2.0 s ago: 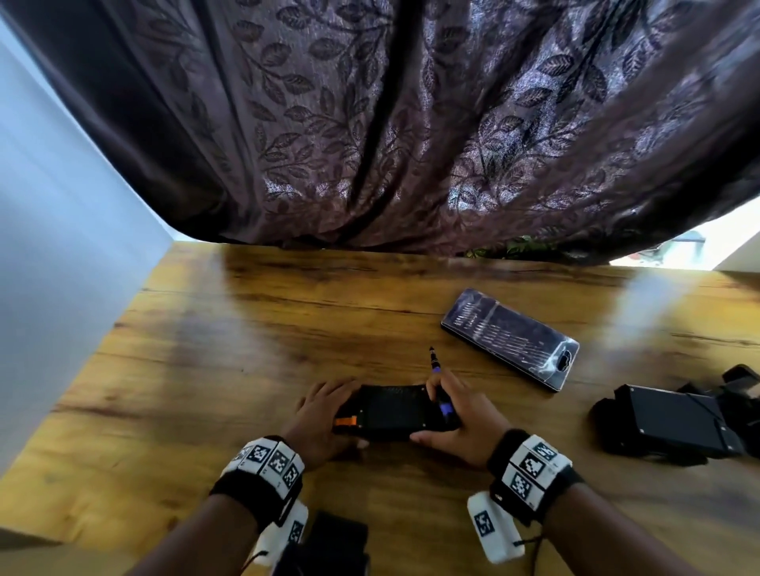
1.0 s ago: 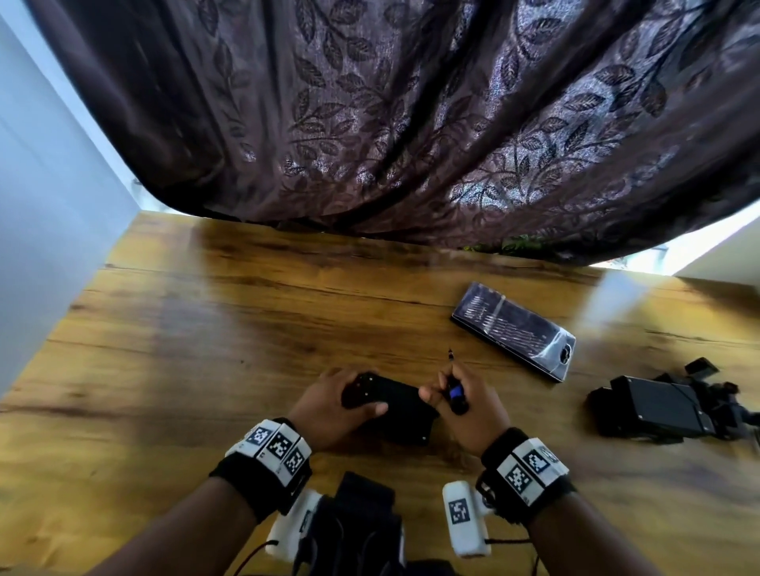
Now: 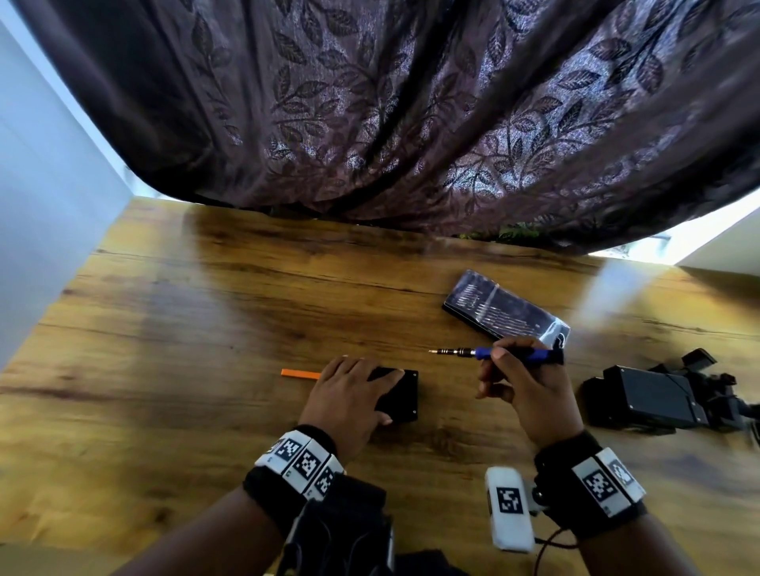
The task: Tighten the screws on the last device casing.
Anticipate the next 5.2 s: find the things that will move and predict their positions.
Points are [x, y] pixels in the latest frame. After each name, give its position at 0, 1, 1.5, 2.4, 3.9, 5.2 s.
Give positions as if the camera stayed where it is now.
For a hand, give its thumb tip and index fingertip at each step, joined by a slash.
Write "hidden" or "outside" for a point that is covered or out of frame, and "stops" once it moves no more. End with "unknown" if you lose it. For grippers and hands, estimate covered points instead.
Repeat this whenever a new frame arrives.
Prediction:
blue and black precision screwdriver: [496, 354] [475, 357] [474, 358] [429, 352] [428, 354] [432, 361]
right hand: [498, 354]/[492, 354] [478, 352]/[470, 356] [475, 353]/[468, 356] [421, 357]/[416, 356] [431, 353]/[426, 349] [421, 349]/[449, 360]

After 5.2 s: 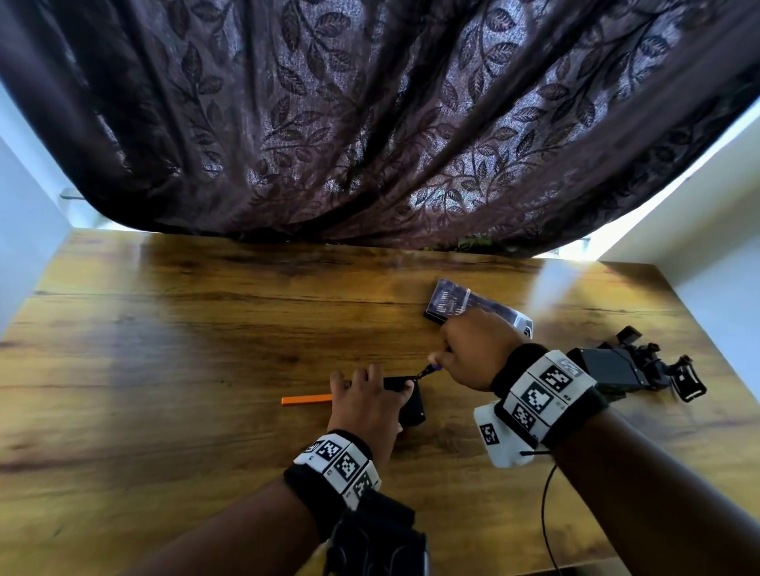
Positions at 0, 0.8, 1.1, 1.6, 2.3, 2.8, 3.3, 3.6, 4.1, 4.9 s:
right hand: [428, 354]/[456, 360] [419, 352]/[440, 348] [429, 354]/[438, 357] [442, 362]/[439, 364] [426, 350]/[446, 356] [430, 354]/[435, 354] [428, 356]/[430, 353] [420, 359]/[434, 348] [413, 352]/[443, 353] [431, 374]/[437, 360]

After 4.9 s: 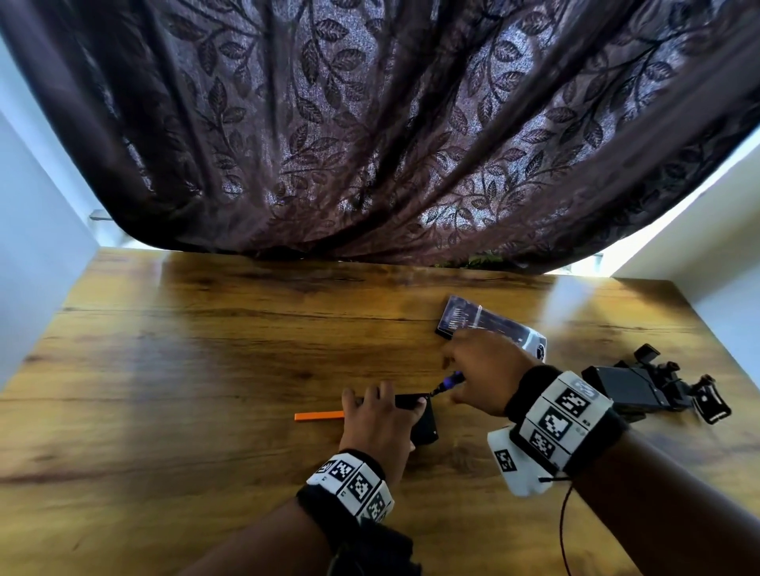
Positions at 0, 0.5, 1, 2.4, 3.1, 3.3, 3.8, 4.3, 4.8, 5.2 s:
blue and black precision screwdriver: [454, 380] [458, 381] [491, 356] [516, 427] [500, 433] [498, 431] [497, 430] [465, 415] [455, 414] [453, 401]
left hand: [411, 431]/[423, 388] [412, 435]/[424, 389] [413, 435]/[432, 381] [391, 459]/[433, 434] [391, 461]/[431, 436] [394, 461]/[431, 435] [394, 461]/[430, 434] [409, 447]/[419, 411] [413, 437]/[399, 401] [413, 433]/[399, 398]
right hand: [443, 392]/[449, 377] [445, 358]/[468, 371] [490, 338]/[499, 357] [516, 427]/[514, 423] [500, 430]/[497, 426] [496, 430]/[495, 428] [494, 430]/[493, 427] [454, 416]/[450, 409] [443, 399]/[448, 403] [450, 399]/[450, 396]

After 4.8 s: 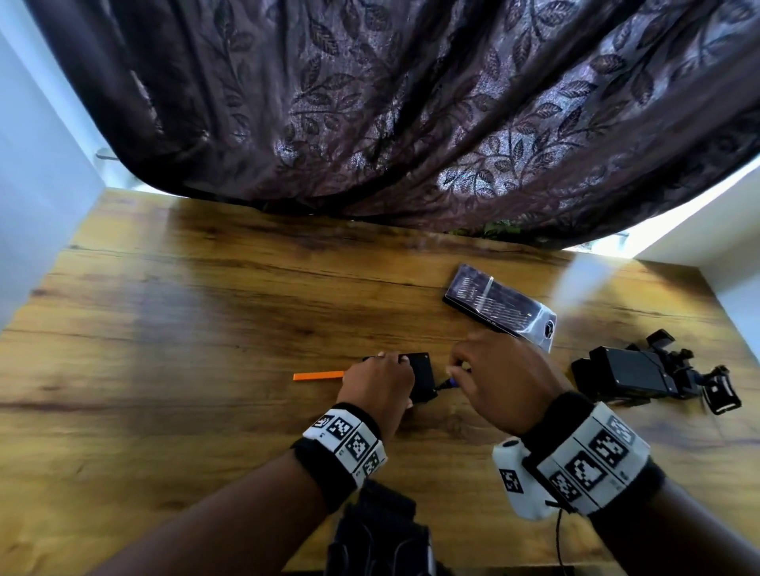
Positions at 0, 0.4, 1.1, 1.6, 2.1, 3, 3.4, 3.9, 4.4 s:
blue and black precision screwdriver: [455, 380] [454, 368] [456, 371] [457, 365] [465, 365] [455, 377] [455, 374] [462, 374] [453, 380]
right hand: [444, 363]/[448, 368] [451, 365]/[451, 362] [444, 351]/[470, 364] [451, 364]/[451, 358] [465, 372]/[451, 359] [442, 360]/[465, 368] [459, 373]/[458, 370] [447, 386]/[454, 366] [446, 369]/[459, 375]

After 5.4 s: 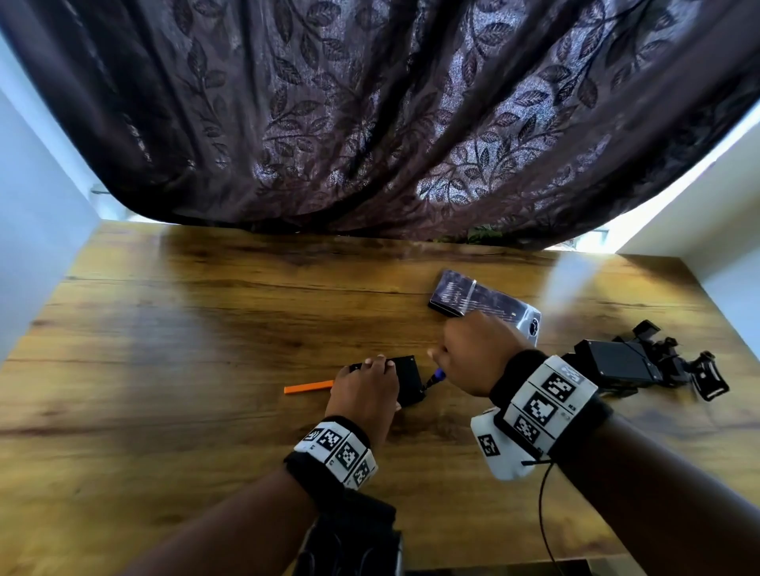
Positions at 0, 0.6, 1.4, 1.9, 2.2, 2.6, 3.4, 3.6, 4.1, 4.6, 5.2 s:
blue and black precision screwdriver: [442, 374] [509, 357] [470, 350] [438, 358] [421, 363] [410, 369] [393, 351] [362, 344] [361, 345] [370, 335] [369, 338]
left hand: [400, 398]/[392, 356] [392, 414]/[425, 382] [364, 365]/[353, 369] [360, 378]/[360, 365] [358, 371]/[357, 364] [352, 366]/[360, 362] stops
right hand: [426, 347]/[454, 363] [506, 344]/[513, 359] [481, 353]/[481, 348] [447, 360]/[445, 355] [428, 369]/[428, 361] [416, 373]/[417, 366] [384, 348]/[390, 350] [364, 336]/[361, 340] [342, 333]/[358, 326] [371, 336]/[363, 334] [370, 341]/[364, 337]

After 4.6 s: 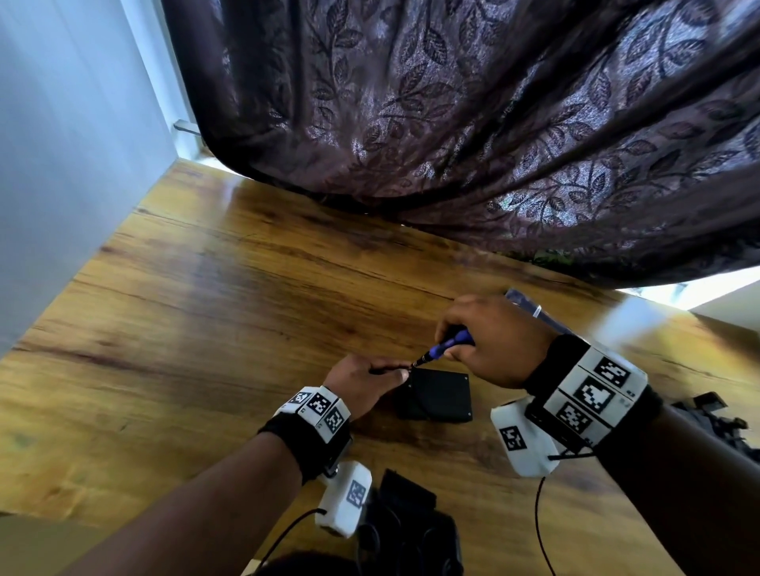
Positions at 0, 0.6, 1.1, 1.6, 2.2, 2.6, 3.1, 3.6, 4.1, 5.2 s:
black device casing with orange strap: [433, 395] [434, 396] [433, 396] [434, 395] [432, 398] [433, 397] [426, 409] stops
blue and black precision screwdriver: [443, 347] [441, 350] [430, 358] [432, 353] [427, 359] [426, 353] [427, 362] [449, 344] [478, 403] [471, 410]
left hand: [408, 369]/[415, 363] [404, 369]/[412, 365] [405, 370]/[413, 364] [406, 372]/[414, 362] [408, 372]/[413, 363] [406, 371]/[411, 362] [405, 373]/[414, 367] [411, 412]/[413, 361] [407, 381]/[413, 364] [402, 388]/[413, 363]
right hand: [444, 348]/[436, 344] [442, 353]/[436, 347] [421, 346]/[443, 348] [421, 334]/[450, 345] [419, 350]/[443, 354] [425, 358]/[427, 354] [415, 356]/[438, 356] [442, 346]/[448, 339] [485, 407]/[489, 411] [470, 406]/[481, 413]

